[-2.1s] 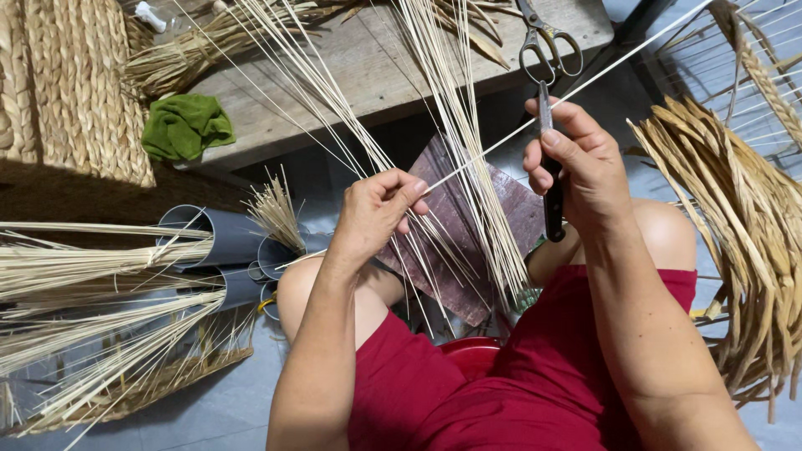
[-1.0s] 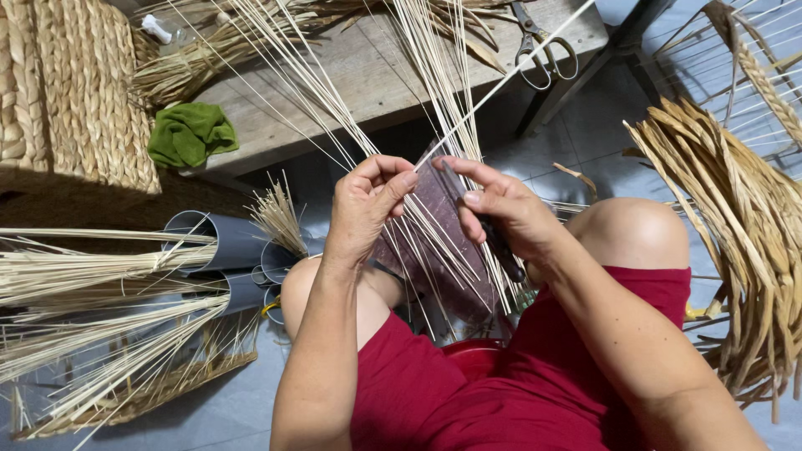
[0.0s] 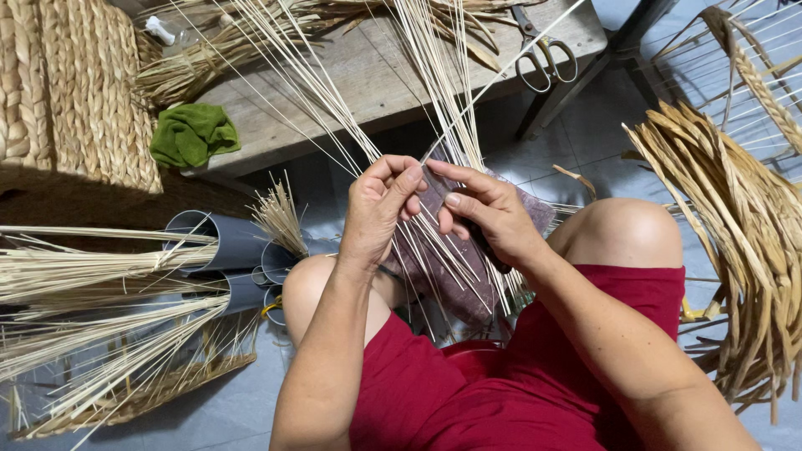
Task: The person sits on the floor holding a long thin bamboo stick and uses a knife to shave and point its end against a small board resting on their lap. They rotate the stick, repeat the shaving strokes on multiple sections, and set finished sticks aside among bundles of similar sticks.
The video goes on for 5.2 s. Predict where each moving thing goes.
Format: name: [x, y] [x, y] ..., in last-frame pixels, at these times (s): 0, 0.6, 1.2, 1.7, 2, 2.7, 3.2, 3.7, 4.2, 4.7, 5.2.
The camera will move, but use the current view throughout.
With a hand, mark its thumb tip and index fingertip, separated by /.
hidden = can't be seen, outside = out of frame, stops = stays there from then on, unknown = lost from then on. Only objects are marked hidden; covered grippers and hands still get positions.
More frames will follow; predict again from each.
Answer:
black-handled knife: [464, 218] [464, 237] [626, 149] [594, 142] [598, 134] [597, 101] [564, 97] [552, 96] [540, 114] [520, 146] [532, 164]
long thin bamboo stick: [499, 78] [372, 80] [331, 97] [344, 140] hidden hidden hidden hidden hidden hidden hidden
long thin bamboo stick: hidden hidden hidden hidden hidden hidden hidden hidden [415, 107] [399, 127] [369, 221]
left hand: [416, 171]/[420, 167] [381, 151]/[386, 150] [358, 153]/[360, 148] [412, 186]/[399, 179] [387, 209]/[379, 189] [294, 339]/[290, 338] [285, 262]/[276, 243] [444, 147]/[433, 139] [444, 127]/[446, 130] [402, 131]/[401, 115] [335, 295]/[341, 274]
right hand: [451, 199]/[433, 165] [446, 236]/[418, 219] [649, 103]/[661, 61] [617, 91]/[606, 67] [627, 82]/[626, 61] [613, 76]/[612, 53] [566, 62]/[556, 44] [540, 53]/[522, 41] [524, 77]/[506, 66] [504, 124]/[483, 105] [519, 148]/[492, 119]

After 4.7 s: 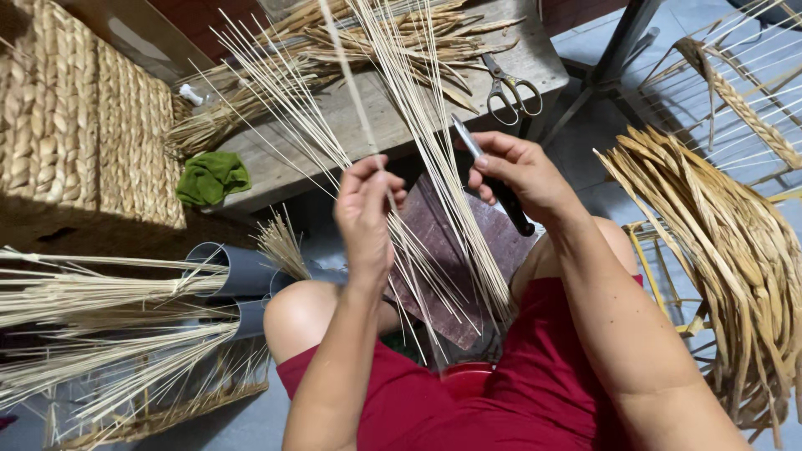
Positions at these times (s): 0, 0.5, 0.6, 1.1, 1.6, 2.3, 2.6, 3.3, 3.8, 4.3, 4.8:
black-handled knife: [491, 174] [504, 190] [501, 248] [444, 350] [494, 342] [565, 289] [569, 284] [591, 273] [597, 213] [528, 299] [466, 348]
long thin bamboo stick: [380, 163] [357, 247] [363, 259] [432, 285] [446, 319] [390, 380] [364, 395] [288, 425] [332, 304] [361, 326] [414, 328]
left hand: [382, 166]/[382, 153] [326, 315]/[333, 296] [328, 342]/[336, 325] [366, 400]/[374, 381] [358, 415]/[365, 402] [317, 445]/[327, 430] [300, 450]/[310, 435] [270, 450]/[278, 435] [299, 410]/[309, 391] [350, 379]/[358, 353] [379, 389]/[386, 372]
right hand: [474, 156]/[456, 141] [489, 176]/[466, 152] [483, 235]/[453, 204] [430, 343]/[408, 318] [481, 322]/[463, 292] [562, 272]/[544, 246] [568, 267]/[552, 241] [588, 258]/[573, 226] [594, 196]/[602, 146] [511, 280]/[494, 230] [445, 334]/[420, 299]

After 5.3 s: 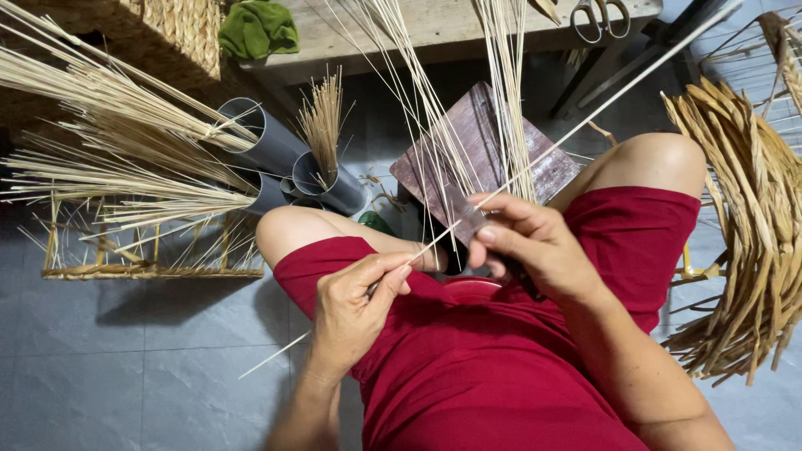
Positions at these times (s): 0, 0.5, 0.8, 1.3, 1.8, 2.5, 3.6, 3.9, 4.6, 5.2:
black-handled knife: [499, 248] [621, 171] [560, 234] [496, 251] [579, 191] [570, 221] [527, 220] [577, 191] [569, 201] [468, 258]
long thin bamboo stick: [491, 195] [514, 194] [459, 202] [483, 197] [497, 189] [460, 181] [500, 185] [525, 174] [514, 183] [511, 182]
left hand: [405, 268]/[411, 254] [388, 278]/[394, 264] [395, 267]/[401, 253] [403, 269]/[408, 252] [370, 279]/[375, 265] [406, 241]/[415, 226] [396, 261]/[402, 248] [387, 267]/[392, 256] [380, 269]/[385, 256] [412, 254]/[418, 241]
right hand: [487, 233]/[466, 206] [623, 151]/[617, 123] [547, 215]/[530, 168] [485, 241]/[464, 207] [577, 177]/[568, 142] [556, 207]/[544, 153] [520, 205]/[504, 178] [575, 176]/[562, 145] [570, 185]/[561, 145] [462, 257]/[438, 225]

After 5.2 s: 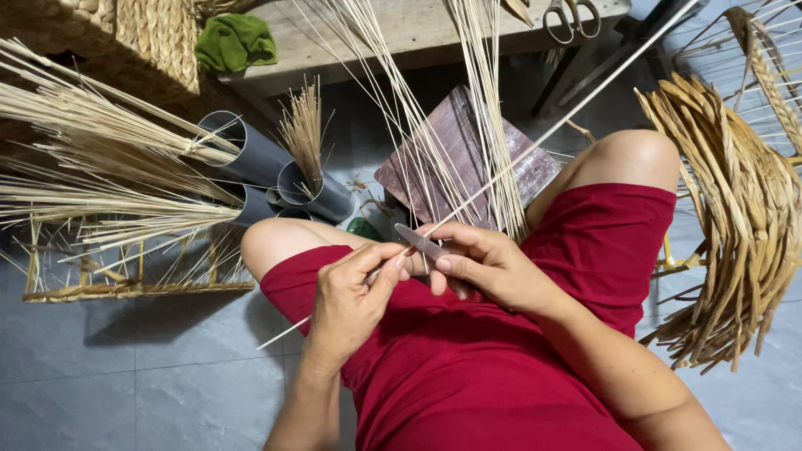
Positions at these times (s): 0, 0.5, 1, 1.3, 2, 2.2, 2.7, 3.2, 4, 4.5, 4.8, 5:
black-handled knife: [454, 261] [553, 187] [502, 228] [457, 261] [483, 250] [502, 229] [495, 236] [493, 250] [497, 236] [536, 217] [495, 239] [478, 257]
long thin bamboo stick: [491, 183] [490, 181] [502, 172] [504, 172] [516, 163] [515, 161] [517, 158] [521, 159] [527, 149] [527, 143] [534, 137] [540, 131]
left hand: [398, 260]/[403, 246] [394, 261]/[400, 246] [395, 269]/[402, 255] [398, 265]/[403, 251] [408, 254]/[417, 234] [399, 261]/[406, 248] [397, 266]/[405, 251] [413, 257]/[421, 240] [399, 268]/[408, 255] [403, 264]/[410, 251] stops
right hand: [447, 259]/[422, 229] [546, 172]/[528, 140] [495, 216]/[476, 186] [454, 256]/[429, 229] [477, 237]/[452, 207] [491, 215]/[472, 185] [488, 223]/[468, 196] [490, 233]/[468, 198] [490, 223]/[468, 196] [527, 197]/[508, 161] [484, 229]/[463, 197] [465, 247]/[442, 214]

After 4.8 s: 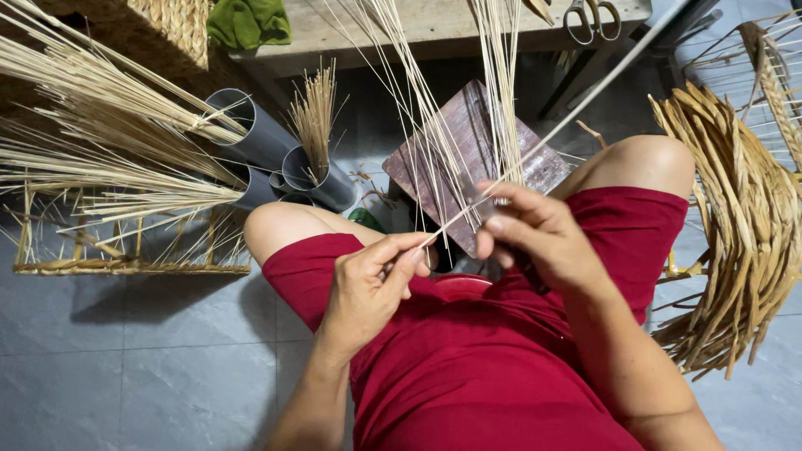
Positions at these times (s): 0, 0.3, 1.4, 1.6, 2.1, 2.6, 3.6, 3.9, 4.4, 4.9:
black-handled knife: [504, 236] [486, 253] [470, 266] [466, 280] [463, 298] [634, 141] [462, 256] [514, 239] [462, 258] [532, 222]
long thin bamboo stick: [551, 135] [558, 130] [523, 113] [494, 86] [437, 65] [441, 31] [540, 131] [548, 136] [548, 134] [576, 142]
left hand: [417, 252]/[426, 236] [416, 251]/[421, 240] [410, 233]/[419, 230] [399, 222]/[412, 220] [380, 211]/[391, 206] [369, 226]/[376, 219] [425, 245]/[426, 243] [415, 254]/[420, 247] stops
right hand: [494, 225]/[474, 192] [474, 242]/[451, 208] [460, 265]/[436, 243] [458, 284]/[432, 265] [471, 301]/[443, 290] [640, 116]/[656, 83] [454, 251]/[430, 228] [509, 216]/[493, 192] [457, 256]/[436, 234] [534, 208]/[524, 179]

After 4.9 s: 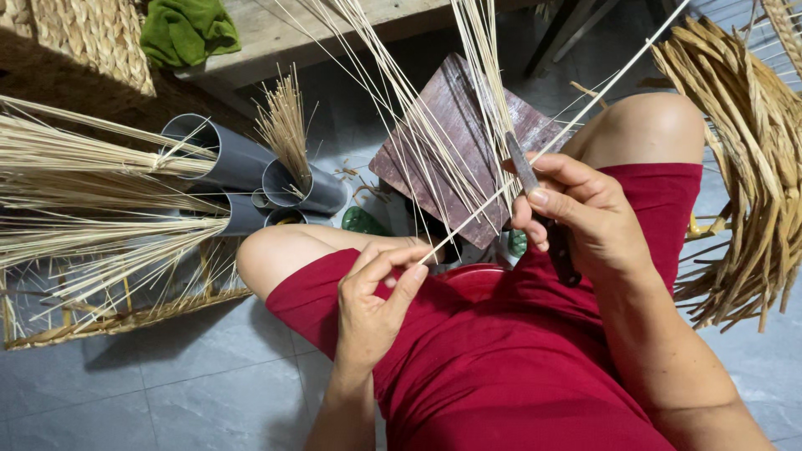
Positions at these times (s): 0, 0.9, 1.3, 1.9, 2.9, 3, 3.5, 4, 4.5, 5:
black-handled knife: [540, 209] [549, 206] [532, 216] [509, 220] [537, 190] [498, 217] [472, 217] [508, 213] [563, 175] [575, 193]
long thin bamboo stick: [579, 116] [589, 126] [588, 107] [570, 109] [530, 137] [529, 121] [489, 142] [450, 191] [413, 228] [382, 237]
left hand: [421, 269]/[423, 249] [363, 232]/[361, 222] [423, 251]/[429, 240] [379, 274]/[388, 266] [292, 281]/[286, 262] [306, 274]/[292, 249] [374, 262]/[381, 247] [361, 279]/[361, 254] [346, 281]/[350, 267] [372, 265]/[383, 254]
right hand: [541, 194]/[525, 163] [548, 190]/[531, 160] [529, 200]/[511, 168] [505, 205]/[484, 179] [532, 172]/[517, 146] [490, 195]/[471, 171] [466, 203]/[448, 185] [497, 181]/[481, 157] [559, 152]/[545, 130] [569, 164]/[560, 122]

